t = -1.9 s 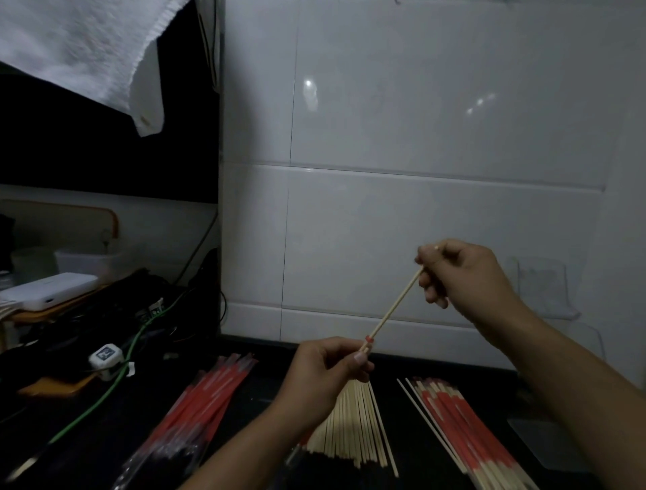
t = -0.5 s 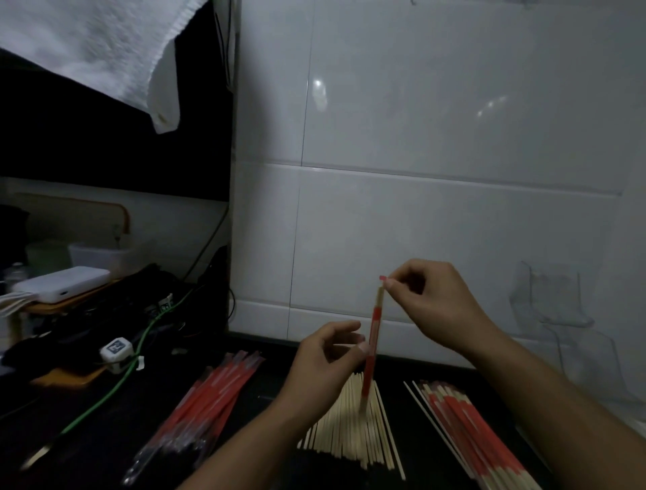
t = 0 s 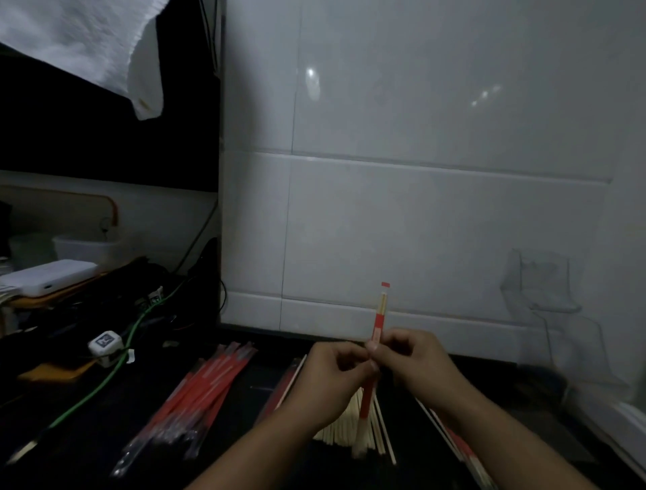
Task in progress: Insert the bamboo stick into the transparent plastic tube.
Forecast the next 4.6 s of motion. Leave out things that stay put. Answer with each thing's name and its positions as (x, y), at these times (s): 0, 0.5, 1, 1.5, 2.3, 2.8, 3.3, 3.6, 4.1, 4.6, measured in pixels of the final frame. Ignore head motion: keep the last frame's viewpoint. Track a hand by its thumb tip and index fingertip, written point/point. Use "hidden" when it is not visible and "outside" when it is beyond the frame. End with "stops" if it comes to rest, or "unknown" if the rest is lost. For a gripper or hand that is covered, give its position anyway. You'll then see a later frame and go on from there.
red and clear plastic sleeve: (371, 370) (462, 406) (459, 425) hidden hidden hidden hidden hidden hidden hidden
bamboo stick: (371, 372) (462, 408) (459, 425) hidden hidden hidden hidden hidden hidden hidden
red and clear plastic sleeve: (274, 402) (274, 402) (274, 402) (274, 402) (290, 381) (321, 376) (380, 382) (361, 353) (356, 373) (362, 365)
bamboo stick: (384, 424) (384, 424) (384, 424) (384, 424) (383, 406) (395, 361) (372, 332) (374, 326) (442, 248) (429, 260)
left hand: (374, 361)/(384, 358) (354, 386)/(360, 388) (338, 394)/(340, 385) (294, 373)/(288, 381) (274, 379)/(272, 385) (308, 365)/(308, 356) (356, 352)/(353, 329) (349, 309)/(357, 308) (347, 314)/(351, 308) (347, 319)/(351, 311)
right hand: (369, 343)/(366, 361) (446, 384)/(456, 398) (442, 393)/(444, 392) (415, 403)/(420, 396) (390, 419)/(394, 432) (399, 377)/(387, 373) (359, 334)/(351, 337) (374, 329)/(355, 320) (463, 224)/(438, 242) (449, 234)/(425, 254)

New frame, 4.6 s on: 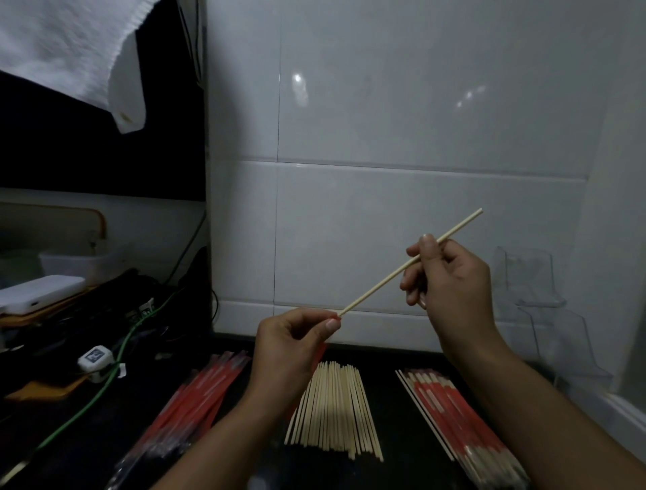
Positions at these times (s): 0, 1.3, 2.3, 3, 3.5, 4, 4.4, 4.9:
red and clear plastic sleeve: (312, 372) (317, 379) (331, 376) (320, 384) (324, 388) (326, 378) (330, 383) (325, 399)
bamboo stick: (410, 263) (408, 263) (390, 279) (318, 383) (322, 388) (319, 381) (322, 383) (322, 393)
left hand: (335, 323)/(339, 315) (340, 327)/(341, 321) (337, 329)/(349, 329) (332, 319)/(342, 317) (336, 328)/(346, 321) (324, 329)/(328, 324) (324, 332)/(326, 324) (325, 340)/(328, 332)
right hand: (430, 236)/(408, 256) (423, 236)/(404, 256) (396, 255)/(383, 274) (357, 306)/(350, 282) (343, 311)/(339, 318) (376, 438)/(384, 437) (368, 438)/(375, 436) (371, 437)/(377, 438)

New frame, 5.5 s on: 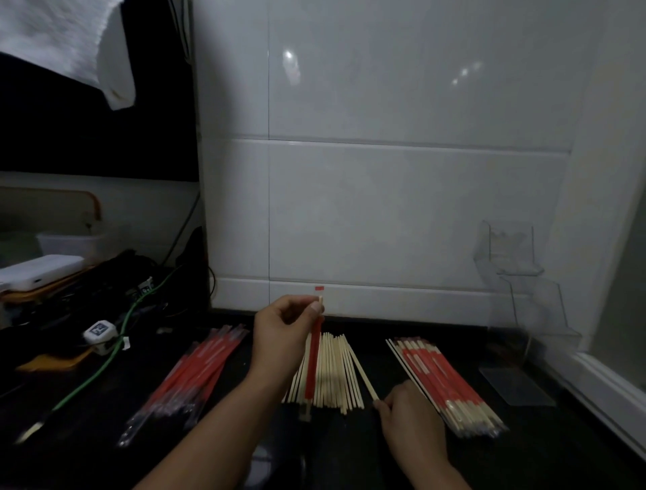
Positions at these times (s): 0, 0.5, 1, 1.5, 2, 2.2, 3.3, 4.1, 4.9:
red and clear plastic sleeve: (313, 356) (311, 355) (311, 350) (308, 349) (311, 350) (312, 352) (314, 350) (318, 346) (360, 321)
bamboo stick: (313, 358) (311, 357) (311, 352) (308, 351) (311, 352) (312, 354) (314, 352) (318, 348) (360, 323)
bamboo stick: (363, 376) (369, 386) (374, 278) (366, 222) (366, 218) (364, 223) (360, 232) (319, 346) (360, 323)
left hand: (315, 306)/(319, 300) (311, 306)/(315, 298) (311, 298)/(315, 294) (313, 302)/(318, 293) (317, 304)/(320, 295) (320, 303)/(323, 292) (320, 300)/(329, 294) (316, 292)/(324, 285) (348, 315)/(352, 313)
right hand: (371, 395)/(380, 403) (376, 404)/(377, 411) (415, 248)/(416, 260) (396, 161)/(394, 171) (392, 159)/(390, 169) (387, 164)/(385, 174) (375, 178)/(372, 182) (334, 268)/(327, 247) (368, 288)/(363, 304)

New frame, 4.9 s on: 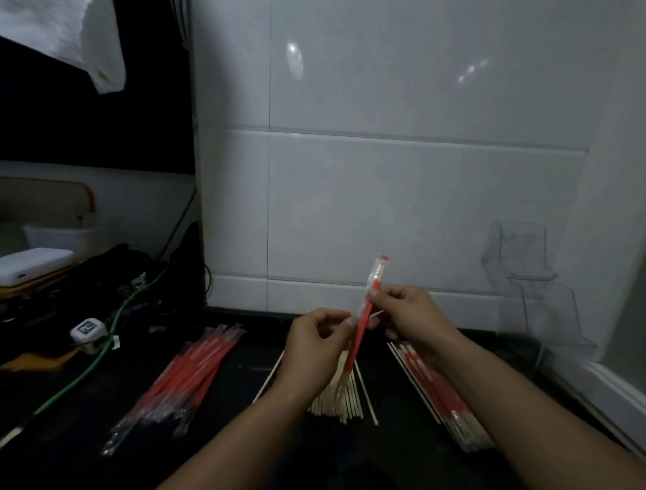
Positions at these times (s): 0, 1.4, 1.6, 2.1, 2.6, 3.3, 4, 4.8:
red and clear plastic sleeve: hidden hidden hidden (208, 368) (266, 338) (311, 337) (325, 328) (327, 334)
bamboo stick: hidden (355, 377) (355, 377) (355, 377) (355, 381) (398, 232) (415, 192) (405, 209)
left hand: (350, 320)/(354, 318) (218, 360)/(222, 336) (204, 361)/(208, 351) (223, 348)/(218, 339) (277, 310)/(291, 305) (319, 281)/(339, 277) (333, 275)/(339, 281) (338, 282)/(349, 284)
right hand: (371, 292)/(366, 309) (357, 390)/(367, 398) (361, 390)/(368, 394) (361, 391)/(368, 393) (364, 390)/(364, 397) (438, 189)/(425, 202) (463, 129)/(443, 155) (443, 144)/(429, 171)

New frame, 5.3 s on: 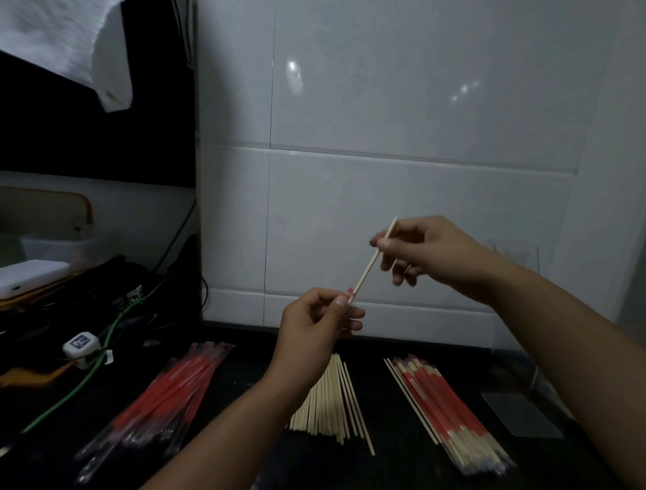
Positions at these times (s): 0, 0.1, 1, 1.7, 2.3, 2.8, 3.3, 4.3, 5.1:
red and clear plastic sleeve: (328, 352) (325, 352) (323, 357) (323, 358) (309, 360) (313, 362) (314, 363) (317, 364) (322, 367)
bamboo stick: (358, 285) (351, 285) (323, 359) (323, 360) (309, 362) (313, 364) (314, 365) (317, 366) (322, 369)
bamboo stick: (410, 401) (410, 401) (410, 401) (383, 409) (363, 367) (393, 227) (388, 233) (378, 243) (324, 337)
left hand: (342, 298)/(353, 300) (337, 297)/(349, 299) (329, 301)/(340, 299) (327, 300)/(339, 300) (316, 302)/(327, 302) (321, 306)/(332, 305) (328, 305)/(337, 304) stops
right hand: (380, 239)/(374, 241) (382, 242)/(390, 192) (397, 372)/(403, 374) (384, 402)/(386, 390) (360, 362)/(360, 354) (409, 208)/(400, 219) (401, 211)/(393, 227) (385, 225)/(379, 242) (353, 282)/(335, 255)

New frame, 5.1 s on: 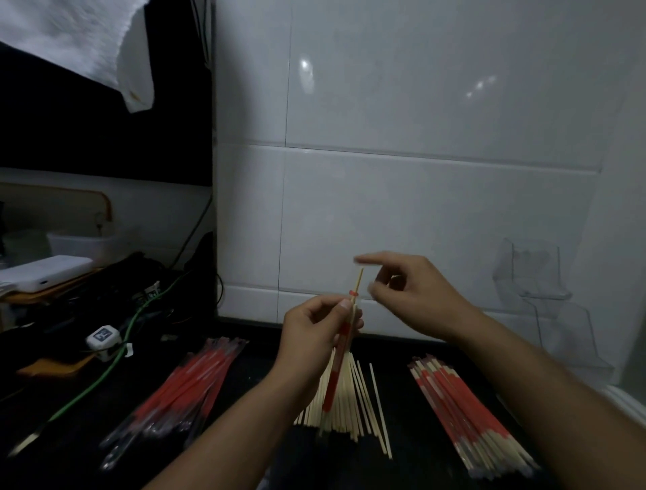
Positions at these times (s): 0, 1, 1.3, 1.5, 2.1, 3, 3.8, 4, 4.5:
red and clear plastic sleeve: (338, 364) (353, 335) (350, 330) (354, 330) (434, 370) hidden hidden hidden hidden
bamboo stick: (338, 366) (353, 337) (350, 332) (354, 332) (434, 373) hidden hidden hidden hidden
bamboo stick: (345, 333) (353, 337) (350, 332) (354, 332) (434, 373) hidden hidden hidden hidden
left hand: (346, 302)/(356, 303) (361, 319)/(362, 306) (362, 322)/(366, 323) (359, 339)/(365, 338) (345, 360)/(346, 354) (341, 397)/(331, 410) (226, 367)/(223, 335) (224, 365)/(232, 331) (249, 335)/(246, 338)
right hand: (370, 280)/(352, 253) (363, 260)/(363, 269) (373, 253)/(371, 261) (385, 249)/(381, 258) (424, 345)/(429, 360) (352, 393)/(354, 385) (368, 417)/(368, 397) (368, 429)/(366, 414) (360, 432)/(363, 419)

